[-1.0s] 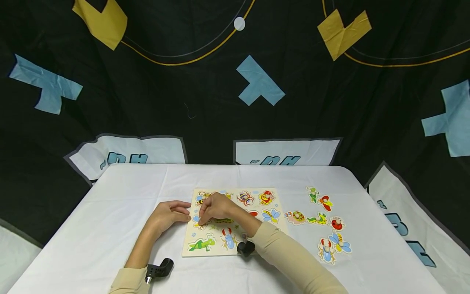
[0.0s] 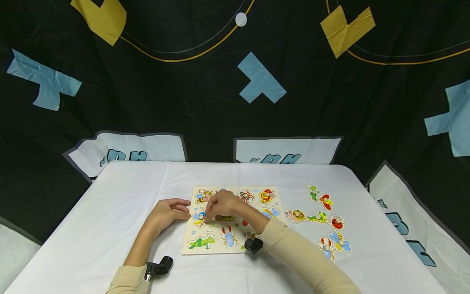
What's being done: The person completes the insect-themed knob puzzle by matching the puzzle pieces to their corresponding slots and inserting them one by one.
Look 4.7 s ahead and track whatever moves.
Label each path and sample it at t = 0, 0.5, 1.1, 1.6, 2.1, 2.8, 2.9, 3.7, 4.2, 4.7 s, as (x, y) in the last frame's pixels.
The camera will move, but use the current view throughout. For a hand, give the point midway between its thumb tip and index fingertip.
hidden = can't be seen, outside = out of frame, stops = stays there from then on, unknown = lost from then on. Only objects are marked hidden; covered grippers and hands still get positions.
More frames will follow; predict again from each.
right hand: (201, 216) (214, 210) (229, 207) (245, 205) (260, 201) (277, 200) (279, 200) (297, 206) (304, 211) (307, 215)

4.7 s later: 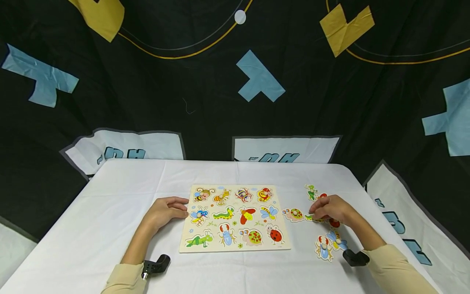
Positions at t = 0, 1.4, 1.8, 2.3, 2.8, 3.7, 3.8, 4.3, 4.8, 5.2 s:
green caterpillar puzzle piece: (316, 218) (315, 218) (314, 217) (314, 214) (308, 208) (288, 205) (287, 205) (275, 205) (263, 206) (254, 207)
right hand: (305, 214) (306, 216) (306, 216) (306, 212) (300, 207) (281, 205) (280, 204) (268, 204) (257, 204) (249, 205)

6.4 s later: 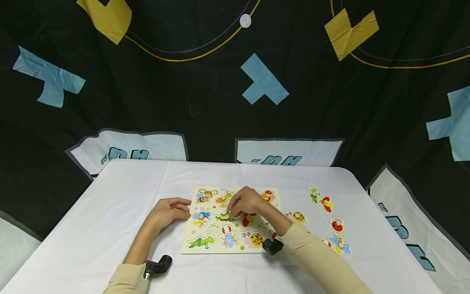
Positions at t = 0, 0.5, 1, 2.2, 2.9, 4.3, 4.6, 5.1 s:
right hand: (225, 213) (220, 215) (218, 215) (218, 216) (219, 216) (229, 208) (242, 203) (261, 198)

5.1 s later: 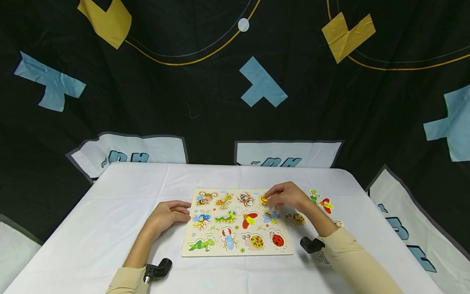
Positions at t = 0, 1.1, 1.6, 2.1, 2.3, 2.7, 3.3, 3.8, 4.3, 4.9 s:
right hand: (261, 199) (290, 191) (305, 189) (313, 190) (315, 193) (316, 198) (316, 201) stops

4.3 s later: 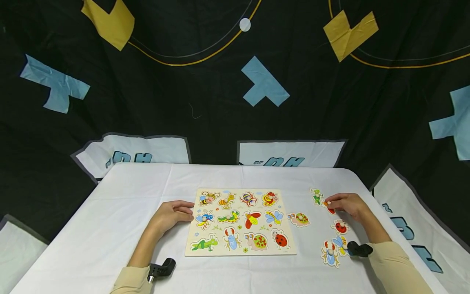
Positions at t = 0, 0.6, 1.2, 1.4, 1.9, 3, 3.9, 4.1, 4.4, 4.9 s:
red-winged firefly puzzle piece: (330, 206) (329, 205) (329, 205) (329, 205) (326, 204) (306, 206) (291, 209) (286, 210) (280, 211) (269, 214)
right hand: (320, 203) (320, 203) (320, 203) (321, 202) (318, 201) (298, 203) (283, 206) (279, 207) (273, 208) (263, 211)

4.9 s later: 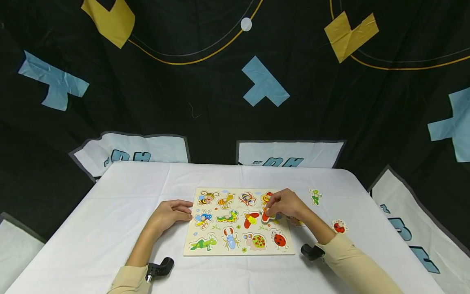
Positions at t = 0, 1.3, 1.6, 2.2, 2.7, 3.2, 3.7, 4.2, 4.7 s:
red-winged firefly puzzle piece: (268, 214) (250, 219) stops
right hand: (262, 210) (244, 216) (244, 216) (243, 217) (246, 216) (255, 214) (269, 213) (285, 215) (303, 221)

